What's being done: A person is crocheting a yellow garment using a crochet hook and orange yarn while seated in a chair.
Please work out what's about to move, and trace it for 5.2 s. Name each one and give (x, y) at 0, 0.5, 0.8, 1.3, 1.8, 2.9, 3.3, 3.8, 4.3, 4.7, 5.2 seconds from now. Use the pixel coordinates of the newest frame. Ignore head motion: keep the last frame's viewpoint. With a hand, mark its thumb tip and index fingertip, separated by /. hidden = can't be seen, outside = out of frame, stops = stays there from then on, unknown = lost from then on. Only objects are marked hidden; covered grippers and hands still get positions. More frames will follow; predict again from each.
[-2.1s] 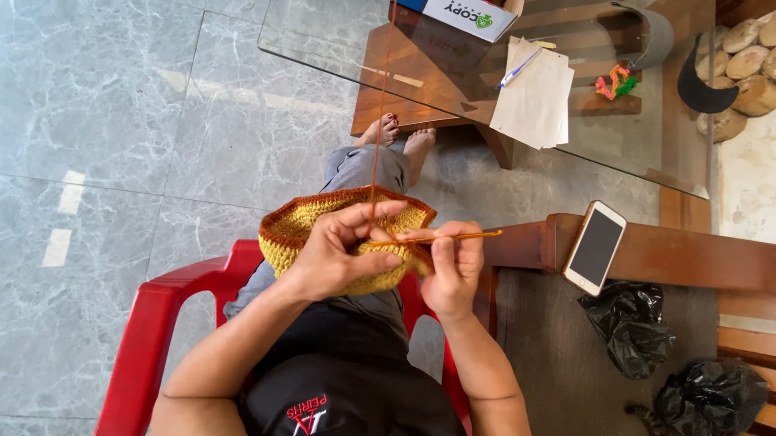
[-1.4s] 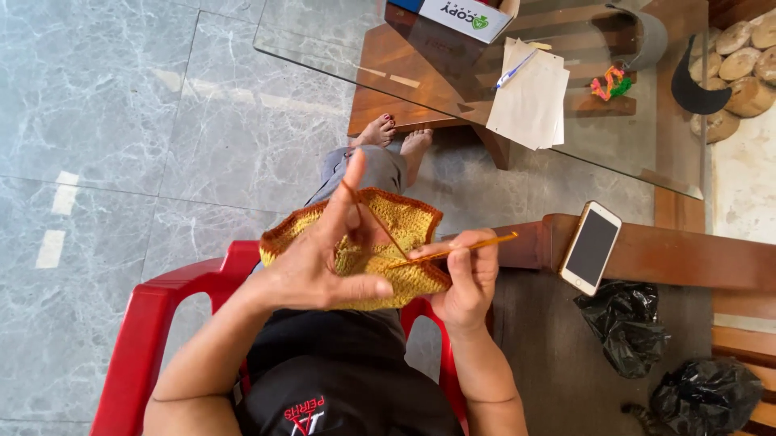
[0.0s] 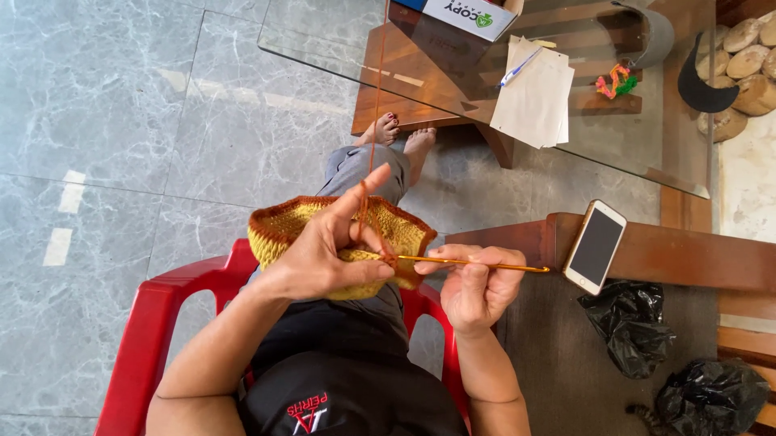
yellow crochet piece with orange trim: (339, 246) (345, 243) (348, 247) (348, 250) (346, 248) (346, 248) (349, 246) (351, 246) (346, 247) (358, 248) (355, 250)
gold crochet hook: (470, 263) (437, 254) (437, 270) (458, 253) (429, 256) (438, 276) (438, 265) (415, 254) (464, 259) (453, 240) (451, 252)
orange yarn strand: (370, 170) (367, 194) (362, 182) (359, 172) (367, 176) (346, 206) (372, 170) (374, 165) (359, 172) (363, 190) (375, 190)
left hand: (392, 283)/(384, 170) (407, 262)/(375, 165) (392, 270)/(383, 184) (385, 267)/(376, 179) (389, 271)/(376, 182) (380, 263)/(376, 195) (398, 270)/(394, 201) (398, 253)/(384, 183) (387, 259)/(388, 225) (383, 254)/(392, 241) (398, 297)/(375, 162)
right hand: (484, 266)/(478, 260) (441, 253)/(441, 254) (430, 267)/(420, 264) (469, 250)/(466, 250) (426, 257)/(419, 269) (435, 278)/(434, 278) (437, 265)/(442, 265) (409, 261)/(412, 261) (472, 261)/(475, 262) (462, 238)/(464, 238) (459, 250)/(460, 248)

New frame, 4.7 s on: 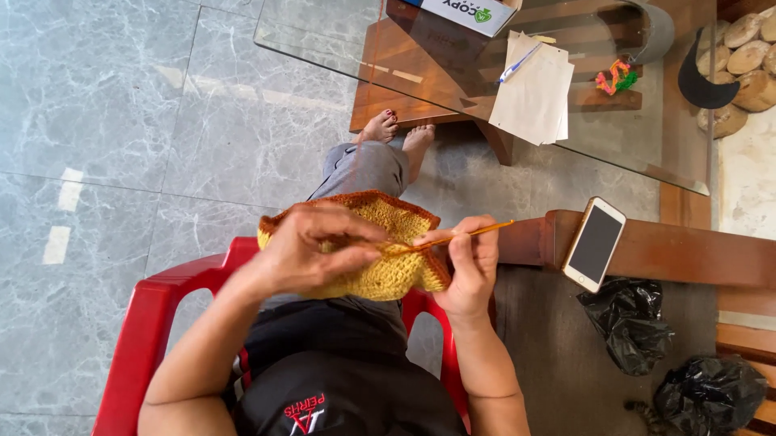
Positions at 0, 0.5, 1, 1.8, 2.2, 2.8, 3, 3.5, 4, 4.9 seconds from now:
gold crochet hook: (451, 237) (449, 250) (422, 256) (467, 267) (437, 254) (437, 242) (423, 270) (415, 241) (450, 248) (438, 255)
orange yarn strand: (360, 188) (372, 188) (388, 163) (376, 164) (376, 169) (378, 162) (355, 163) (362, 162) (351, 170) (364, 182)
left hand: (380, 252)/(389, 239) (395, 296)/(372, 159) (399, 270)/(373, 164) (386, 280)/(394, 172) (410, 258)/(373, 166) (390, 274)/(375, 178) (388, 257)/(369, 174) (392, 267)/(381, 184) (373, 259)/(374, 195) (390, 270)/(392, 220)
right hand: (460, 236)/(462, 236) (457, 248)/(458, 246) (428, 264)/(427, 264) (479, 269)/(475, 265) (441, 253)/(443, 254) (450, 239)/(450, 241) (408, 265)/(413, 271) (420, 252)/(411, 249) (465, 244)/(453, 250) (444, 258)/(430, 252)

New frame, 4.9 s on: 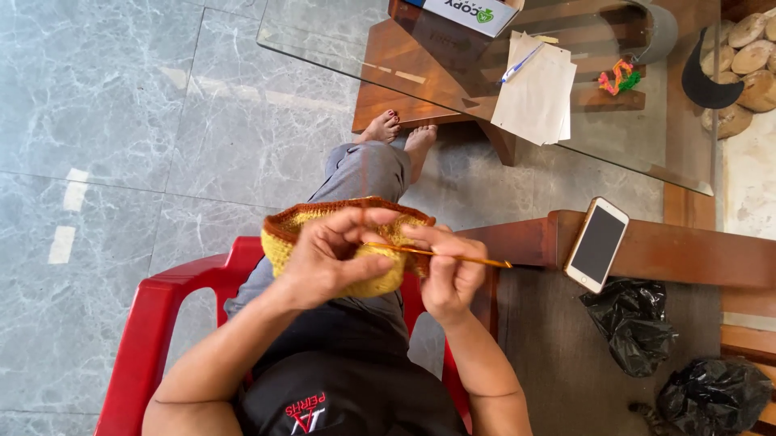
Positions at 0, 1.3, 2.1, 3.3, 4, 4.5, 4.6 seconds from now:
yellow crochet piece with orange trim: (348, 246) (344, 246) (355, 252) (370, 258) (357, 259) (351, 258) (348, 259)
gold crochet hook: (439, 254) (468, 266) (438, 265) (461, 246) (456, 250) (440, 263) (454, 254)
orange yarn strand: (365, 182) (363, 170) (392, 170) (365, 247) (376, 209) (376, 173) (374, 175)
left hand: (390, 269)/(393, 219) (381, 257)/(381, 191) (396, 262)/(405, 204) (345, 265)/(340, 275) (398, 308)/(374, 179) (399, 282)/(364, 172) (396, 284)/(366, 173)
right hand: (445, 256)/(430, 250) (476, 271)/(467, 266) (439, 270)/(438, 263) (471, 241)/(464, 244) (469, 245)/(462, 248) (431, 259)/(430, 260) (452, 252)/(453, 251)

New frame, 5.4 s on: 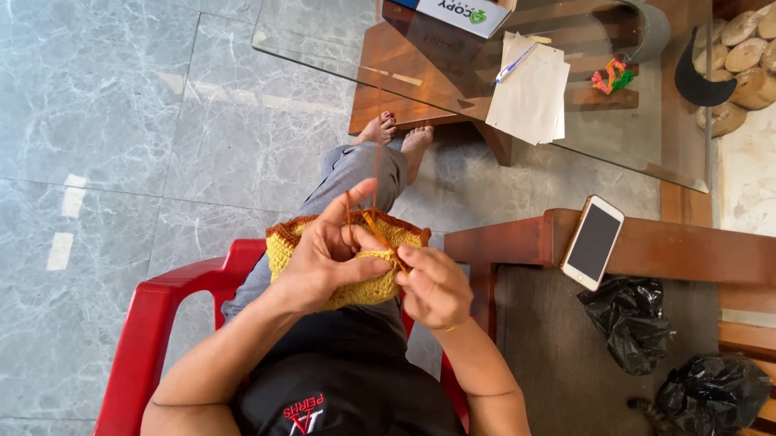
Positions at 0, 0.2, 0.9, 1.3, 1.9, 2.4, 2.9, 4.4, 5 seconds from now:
yellow crochet piece with orange trim: (347, 258) (344, 258) (345, 259) (346, 260) (364, 268) (348, 264) (343, 273) (347, 278) (349, 279)
gold crochet hook: (407, 270) (459, 280) (436, 268) (461, 262) (455, 247) (415, 271) (460, 274) (411, 279) (434, 261)
orange yarn strand: (375, 176) (352, 171) (374, 170) (359, 177) (355, 183) (386, 179) (369, 172) (386, 173) (374, 183)
left hand: (388, 273)/(373, 184) (373, 263)/(366, 188) (395, 274)/(386, 190) (381, 266)/(387, 210) (321, 262)/(360, 231) (407, 272)/(368, 172) (365, 278)/(387, 199) (389, 279)/(394, 210) (399, 283)/(406, 228)
right hand: (401, 277)/(401, 279) (461, 283)/(463, 281) (435, 269)/(436, 268) (471, 262)/(470, 265) (461, 242)/(464, 242) (412, 276)/(420, 275) (468, 274)/(467, 272) (407, 291)/(402, 283) (439, 261)/(439, 258)

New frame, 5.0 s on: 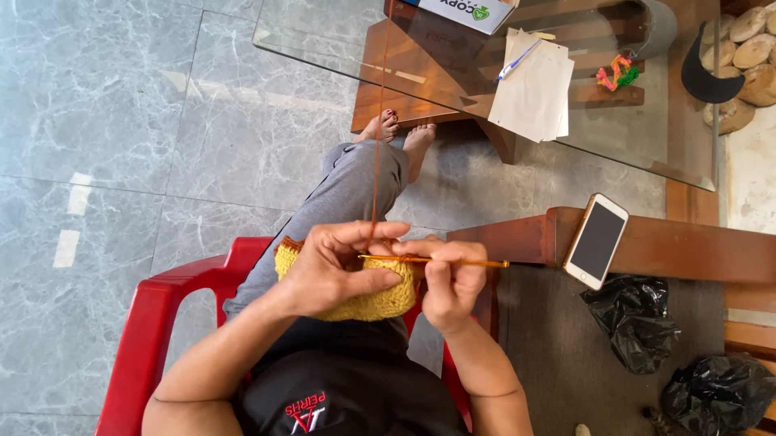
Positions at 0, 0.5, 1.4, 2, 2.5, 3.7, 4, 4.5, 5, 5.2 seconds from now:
yellow crochet piece with orange trim: (349, 279) (368, 278) (343, 276) (336, 271) (333, 272) (332, 274) stops
gold crochet hook: (434, 260) (459, 257) (482, 276) (460, 235) (451, 240) (415, 241) (410, 244) (413, 253) (412, 252) (425, 256)
orange yarn strand: (375, 182) (381, 176) (353, 177) (355, 161) (354, 162) (345, 162) (350, 176) (367, 167) stops
left hand: (399, 283)/(406, 227) (350, 311)/(375, 198) (372, 260)/(353, 161) (380, 249)/(377, 218) (381, 236)/(378, 219) (361, 212)/(360, 193) (392, 249)/(349, 156) (385, 256)/(393, 198) (385, 256)/(391, 213) (382, 250)/(383, 210)
right hand: (439, 260)/(439, 258) (467, 256)/(470, 257) (489, 276)/(490, 272) (468, 237)/(465, 231) (458, 241)/(444, 237) (402, 232)/(394, 233) (400, 236)/(392, 237) (400, 240)/(391, 240) (400, 239)/(393, 239) (402, 241)/(398, 240)

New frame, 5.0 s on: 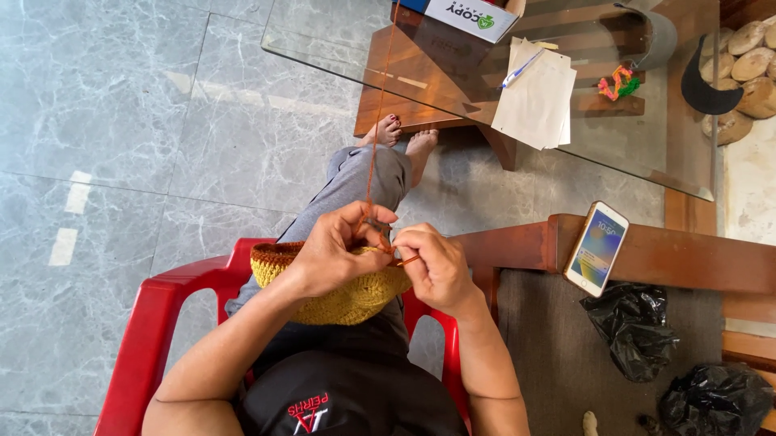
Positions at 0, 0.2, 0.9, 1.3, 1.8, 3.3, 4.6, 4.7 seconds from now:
gold crochet hook: (416, 258) (428, 261) (418, 262) (413, 251) (417, 257) hidden (460, 255) (456, 255)
left hand: (389, 261)/(395, 219) (385, 255)/(387, 215) (389, 258)/(396, 223) (377, 230)/(371, 183) (356, 208)/(347, 185) (389, 259)/(387, 237) (378, 251)/(385, 230) (380, 253)/(387, 233)
right hand: (404, 244)/(397, 245) (406, 246)/(402, 245) (403, 246)/(396, 246) (387, 254)/(386, 251) (387, 257)/(390, 259) (427, 235)/(409, 234) (470, 255)/(432, 249) (465, 256)/(428, 249)

